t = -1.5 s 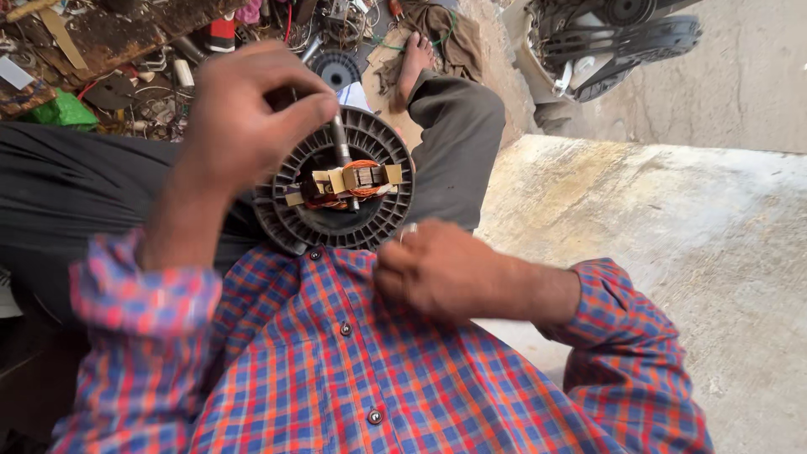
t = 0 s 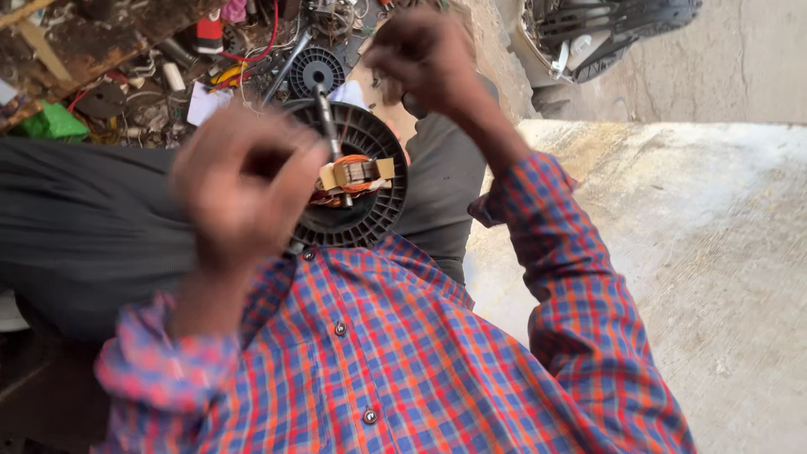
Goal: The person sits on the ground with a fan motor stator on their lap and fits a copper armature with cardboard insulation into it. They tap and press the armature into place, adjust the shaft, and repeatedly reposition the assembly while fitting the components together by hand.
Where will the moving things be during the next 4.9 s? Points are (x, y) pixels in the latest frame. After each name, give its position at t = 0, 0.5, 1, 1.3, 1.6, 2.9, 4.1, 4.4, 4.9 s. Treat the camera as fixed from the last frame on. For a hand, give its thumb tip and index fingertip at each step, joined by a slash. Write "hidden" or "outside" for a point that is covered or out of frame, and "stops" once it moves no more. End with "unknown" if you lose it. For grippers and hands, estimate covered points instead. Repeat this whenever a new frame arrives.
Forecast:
left hand: (334, 147)/(315, 149) (340, 169)/(343, 157) (335, 166)/(322, 162) (340, 144)/(334, 132) (355, 232)/(354, 227) (366, 222)/(366, 211) (347, 141)/(334, 126) (364, 184)/(371, 168) (344, 218)/(334, 217)
right hand: (363, 59)/(373, 50) (398, 271)/(384, 255) (362, 62)/(362, 57) (391, 217)/(388, 210) (392, 239)/(376, 226) (391, 257)/(376, 244) (395, 178)/(395, 170) (393, 274)/(380, 260) (343, 121)/(343, 115)

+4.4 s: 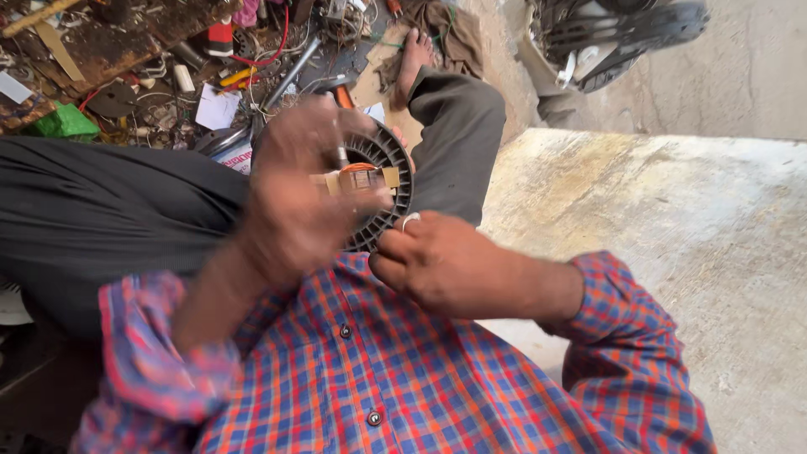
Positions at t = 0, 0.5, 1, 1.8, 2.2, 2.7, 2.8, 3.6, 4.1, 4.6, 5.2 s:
fan motor stator with copper windings, shaft and black ribbed base: (347, 184) (346, 191) (341, 202) (346, 195) (347, 192) (341, 193) (343, 192) stops
left hand: (374, 189)/(381, 173) (351, 222)/(341, 220) (337, 230)/(346, 220) (356, 212)/(367, 205) (369, 218)/(337, 141) (345, 145)/(334, 142) (344, 143)/(337, 137) (338, 212)/(329, 208) (340, 147)/(329, 137) (337, 215)/(327, 214) (357, 158)/(338, 146)
right hand: (398, 278)/(385, 265) (353, 127)/(353, 120) (347, 114)/(348, 105) (346, 111)/(346, 98) (349, 111)/(349, 100) (403, 96)/(406, 87) (415, 158)/(416, 147) (342, 99)/(344, 93) (396, 241)/(377, 222) (339, 101)/(341, 91) (413, 161)/(430, 149)

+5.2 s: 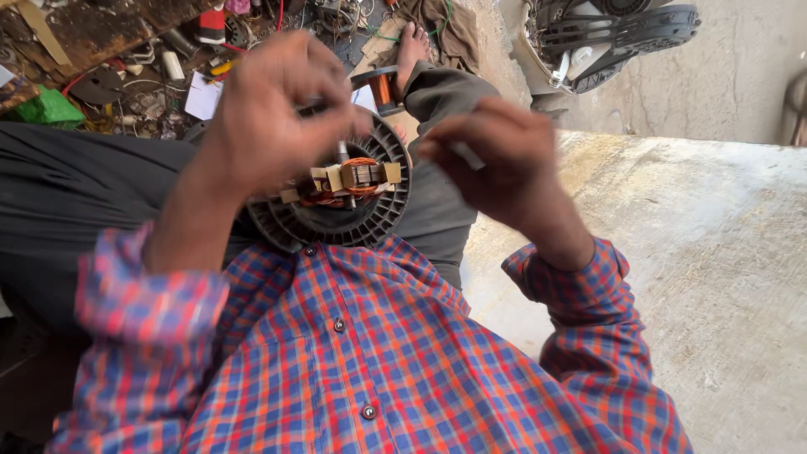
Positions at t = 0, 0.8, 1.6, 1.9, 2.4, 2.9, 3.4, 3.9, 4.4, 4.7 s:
left hand: (362, 150)/(343, 138) (345, 203)/(330, 208) (348, 197)/(371, 183) (346, 214)/(346, 208) (352, 135)/(343, 124) (355, 230)/(356, 216) (367, 129)/(352, 118) (356, 231)/(365, 212) (377, 129)/(355, 118) (350, 138)/(345, 125)
right hand: (419, 155)/(436, 143) (346, 60)/(353, 58) (395, 288)/(368, 266) (363, 144)/(359, 137) (412, 163)/(410, 154) (381, 206)/(373, 193) (414, 45)/(420, 40) (402, 279)/(380, 259) (431, 28)/(438, 32) (402, 236)/(384, 218)

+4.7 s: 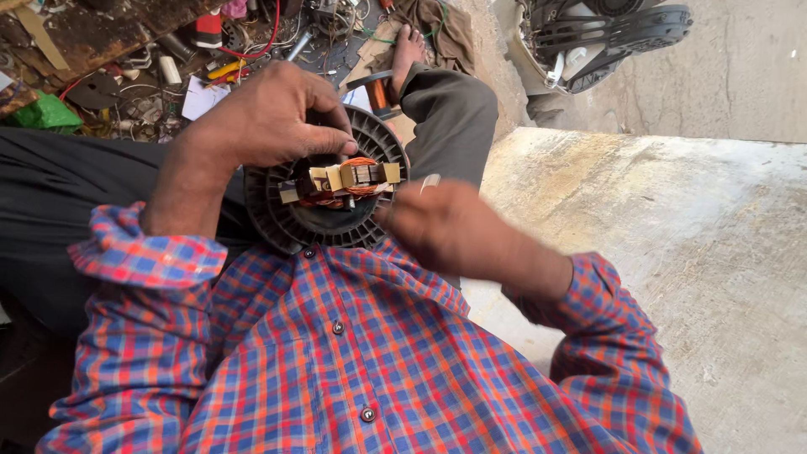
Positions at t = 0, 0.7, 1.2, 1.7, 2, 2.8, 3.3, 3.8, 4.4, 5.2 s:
left hand: (345, 141)/(340, 128) (352, 158)/(334, 155) (338, 199)/(356, 182) (372, 155)/(354, 150) (345, 136)/(334, 125) (367, 133)/(346, 123) (354, 210)/(358, 193) (359, 156)/(340, 152) (355, 219)/(371, 201) (375, 197)/(391, 189)
right hand: (398, 238)/(380, 220) (375, 40)/(376, 35) (404, 295)/(384, 275) (379, 45)/(381, 42) (412, 187)/(407, 175) (401, 34)/(409, 28) (397, 295)/(374, 275) (382, 43)/(386, 37) (391, 296)/(378, 278) (434, 175)/(431, 160)

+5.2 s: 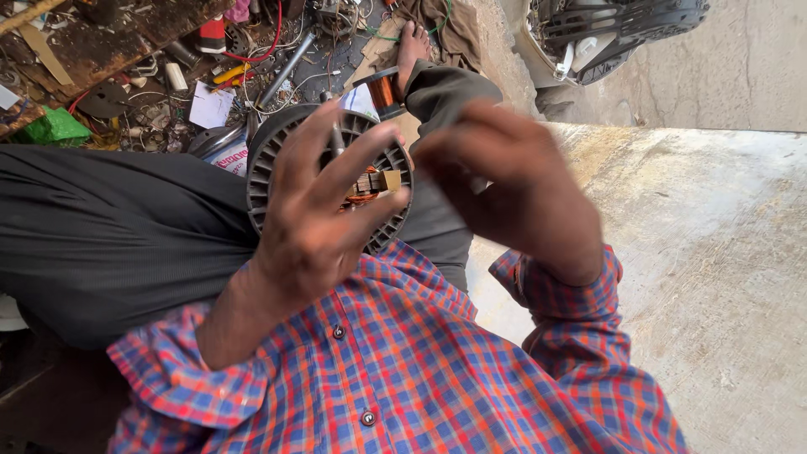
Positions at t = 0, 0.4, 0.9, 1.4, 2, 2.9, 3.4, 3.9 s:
left hand: (373, 200)/(388, 192) (351, 153)/(348, 137) (358, 203)/(362, 196) (341, 202)/(331, 200) (355, 149)/(355, 135) (368, 143)/(343, 130) (355, 172)/(351, 155) (342, 183)/(331, 184)
right hand: (431, 178)/(426, 163) (392, 202)/(391, 186) (402, 304)/(382, 287) (359, 89)/(361, 88) (393, 244)/(380, 232) (406, 21)/(405, 21) (394, 299)/(375, 277) (361, 62)/(360, 52)

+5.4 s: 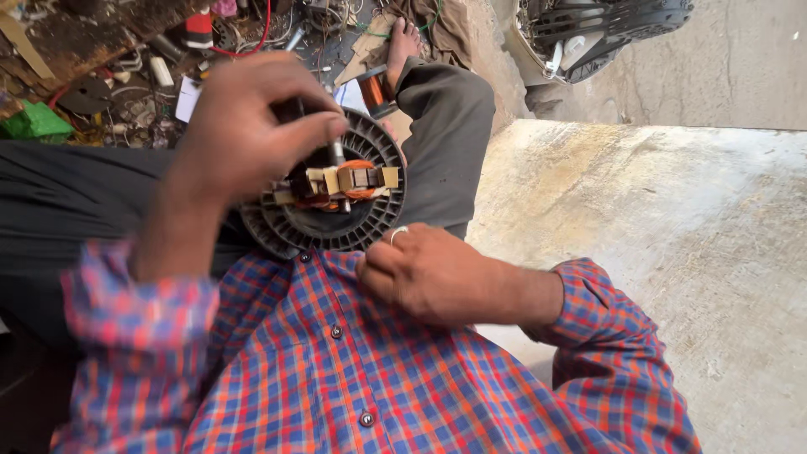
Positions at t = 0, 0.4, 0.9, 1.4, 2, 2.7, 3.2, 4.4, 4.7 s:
left hand: (349, 143)/(343, 129) (335, 208)/(327, 206) (346, 150)/(343, 132) (350, 213)/(341, 214) (348, 138)/(338, 122) (350, 213)/(342, 209) (328, 202)/(317, 136) (325, 188)/(321, 160) (336, 142)/(315, 134)
right hand: (389, 282)/(371, 266) (351, 98)/(354, 90) (391, 233)/(388, 222) (349, 149)/(347, 137) (401, 203)/(395, 188) (340, 114)/(341, 103) (371, 29)/(375, 29) (338, 138)/(324, 133) (388, 88)/(391, 82)

